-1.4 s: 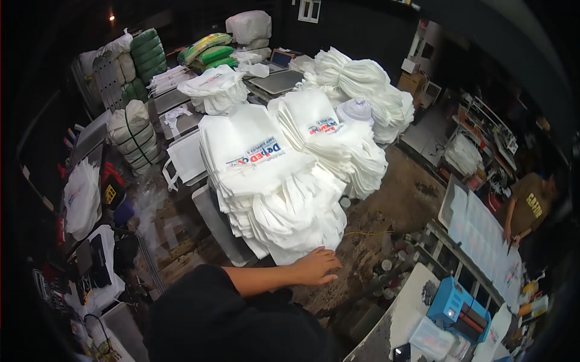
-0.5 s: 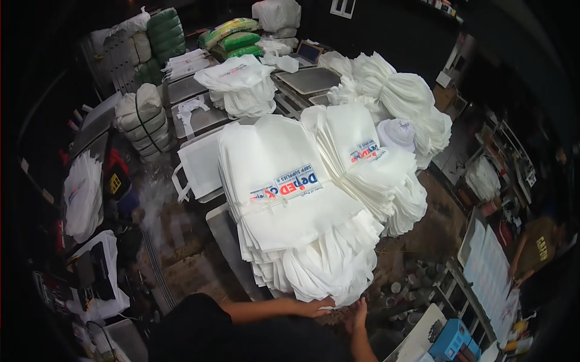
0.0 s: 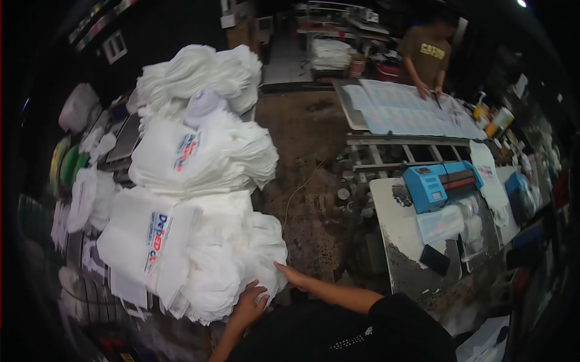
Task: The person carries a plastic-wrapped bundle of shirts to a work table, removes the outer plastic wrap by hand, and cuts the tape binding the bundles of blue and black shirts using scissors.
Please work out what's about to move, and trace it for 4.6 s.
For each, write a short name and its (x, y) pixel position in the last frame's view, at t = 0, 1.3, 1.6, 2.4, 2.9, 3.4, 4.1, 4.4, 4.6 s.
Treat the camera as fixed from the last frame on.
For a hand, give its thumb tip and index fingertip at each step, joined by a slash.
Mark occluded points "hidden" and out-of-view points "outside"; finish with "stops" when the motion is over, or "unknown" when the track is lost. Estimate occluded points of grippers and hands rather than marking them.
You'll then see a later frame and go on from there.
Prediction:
left hand: (269, 297)/(267, 289) (311, 271)/(299, 261) (319, 286)/(309, 280) (334, 249)/(329, 245) (327, 184)/(322, 184) (330, 194)/(326, 194) (342, 192)/(339, 191) (328, 199)/(327, 198) (333, 209)/(330, 209)
right hand: (274, 259)/(277, 263) (389, 293)/(401, 276) (389, 293)/(402, 276) (393, 282)/(401, 274) (389, 266)/(406, 269) (387, 263)/(405, 269) (391, 259)/(407, 267) (391, 260)/(407, 266) (434, 276)/(438, 284)

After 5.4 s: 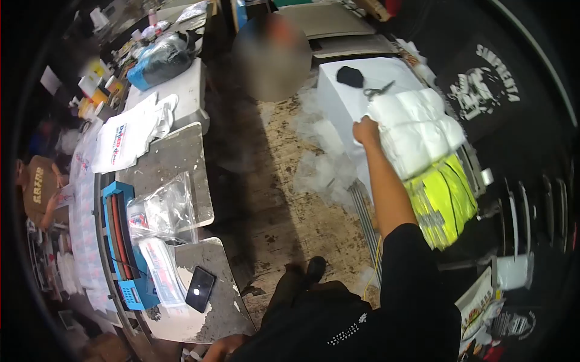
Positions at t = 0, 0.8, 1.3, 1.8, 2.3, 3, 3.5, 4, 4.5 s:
large metal scissors: (378, 91) (375, 85) (226, 14) (166, 19) (173, 13) (169, 18) (165, 21) (162, 17) (166, 13)
taped bundle of blue shirts: (141, 73) (143, 60) (145, 68) (154, 53) stops
clear plastic wrap: (159, 61) (158, 59) (165, 78) (166, 74) (166, 79) (167, 75) (166, 74) (166, 74) (156, 78)
left hand: (251, 344)/(250, 344) (185, 27)/(179, 27) (154, 48)/(152, 49) (157, 38)/(152, 35) (155, 39)/(155, 41) (159, 35)/(159, 35) (157, 36)/(157, 37) (157, 33)/(154, 35) (143, 34)/(141, 38)
right hand: (355, 120)/(362, 121) (376, 91)/(376, 93) (232, 31)/(236, 30) (182, 21)/(183, 28) (189, 12)/(188, 21) (179, 20)/(181, 24) (173, 23)/(176, 28) (168, 21)/(171, 24) (173, 16)/(177, 19)

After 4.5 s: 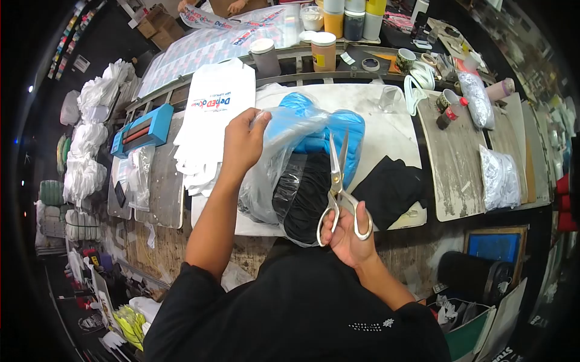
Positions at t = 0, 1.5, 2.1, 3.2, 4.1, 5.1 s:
large metal scissors: (337, 186) (359, 149) (373, 174) (332, 213) (298, 200) (291, 210)
clear plastic wrap: (281, 149) (276, 147) (269, 150) (264, 168) (258, 147) (272, 125)
left hand: (272, 117)/(265, 115) (262, 106)/(264, 104) (274, 194)/(255, 169) (227, 208)/(223, 199) (252, 198)/(258, 195) (253, 178)/(258, 179)
right hand: (364, 198)/(335, 216) (394, 160)/(368, 173) (345, 192)/(357, 196) (347, 246)/(348, 235) (284, 213)/(294, 202) (297, 237)/(318, 215)

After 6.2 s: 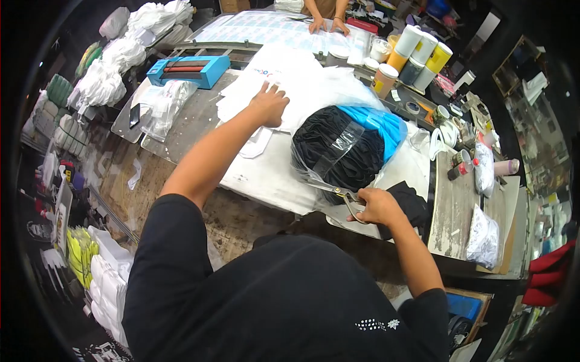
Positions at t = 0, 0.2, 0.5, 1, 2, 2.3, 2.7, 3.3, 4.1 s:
large metal scissors: (343, 193) (351, 197) (345, 205) (331, 191) (320, 208) (310, 206) (305, 203) (302, 197) (307, 213)
clear plastic wrap: (326, 95) (328, 103) (328, 103) (327, 110) (323, 131) (320, 124) (316, 124) (316, 124) (328, 94)
left hand: (278, 115)/(281, 107) (287, 127)/(286, 117) (260, 142)/(262, 142) (299, 163)/(297, 166) (298, 170)/(299, 174) (296, 164)/(297, 165) (294, 160)/(295, 154) (296, 165)/(296, 155) (273, 104)/(274, 102)
right hand: (353, 216)/(364, 200) (353, 224)/(370, 210) (344, 230)/(362, 219) (325, 220)/(343, 210) (314, 233)/(334, 229) (301, 232)/(328, 227) (294, 226)/(322, 223) (290, 218)/(316, 213) (313, 244)/(330, 239)

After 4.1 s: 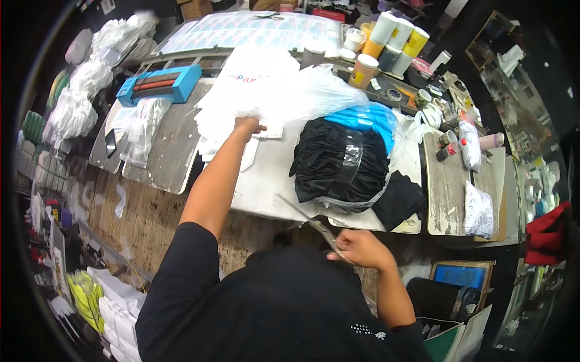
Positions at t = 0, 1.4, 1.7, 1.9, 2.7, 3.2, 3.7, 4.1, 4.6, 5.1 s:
large metal scissors: (316, 224) (425, 173) (419, 162) (407, 152) (406, 159) stops
taped bundle of black shirts: (342, 162) (342, 162) (342, 162) (342, 162) (347, 162) (338, 168) (296, 151) (133, 149) (168, 136) (165, 136)
clear plastic wrap: (313, 93) (372, 99) (382, 100) (382, 94) (382, 94) (382, 94) (380, 100) (357, 133) (357, 146) (363, 142)
left hand: (257, 112)/(257, 109) (374, 108)/(364, 103) (385, 113)/(370, 108) (400, 82)/(390, 76) (375, 150)/(363, 128) (360, 153)/(352, 145) (229, 156)/(226, 145) (102, 114)/(116, 107) (146, 141)/(140, 145) (134, 144)/(148, 144)
right hand: (330, 255)/(345, 247) (423, 189)/(427, 192) (420, 180)/(423, 178) (411, 171)/(411, 166) (392, 153)/(392, 151) (389, 178)/(377, 171) (355, 191)/(363, 179) (362, 177)/(372, 172) (370, 177)/(375, 179) (262, 138)/(268, 131)

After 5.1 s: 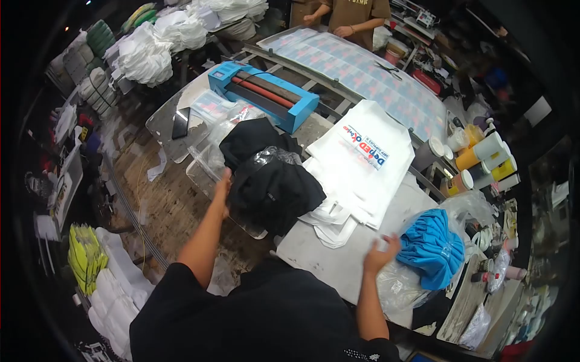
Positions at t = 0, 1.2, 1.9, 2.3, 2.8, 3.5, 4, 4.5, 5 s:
taped bundle of black shirts: (269, 176) (269, 148) stops
taped bundle of blue shirts: (431, 248) (431, 248) (431, 248) (433, 248) (423, 256) (394, 247) (316, 237) (333, 249) (336, 244)
clear plastic wrap: (428, 253) (428, 253) (428, 253) (457, 228) (447, 231) (443, 247) (429, 262) (432, 269) (448, 267)
left hand: (229, 167)/(242, 172) (259, 105)/(249, 95) (443, 282)/(449, 266) (437, 274)/(457, 252) (425, 275)/(445, 262) (376, 254)/(371, 229) (296, 229)/(298, 228) (338, 210)/(331, 189) (385, 279)/(408, 265)
right hand: (376, 240)/(385, 237) (405, 283)/(403, 263) (464, 279)/(469, 272) (452, 250)/(451, 246) (436, 256)/(443, 248) (440, 268)/(448, 260) (431, 272)/(435, 266) (434, 296)/(443, 295) (453, 316)/(454, 308)

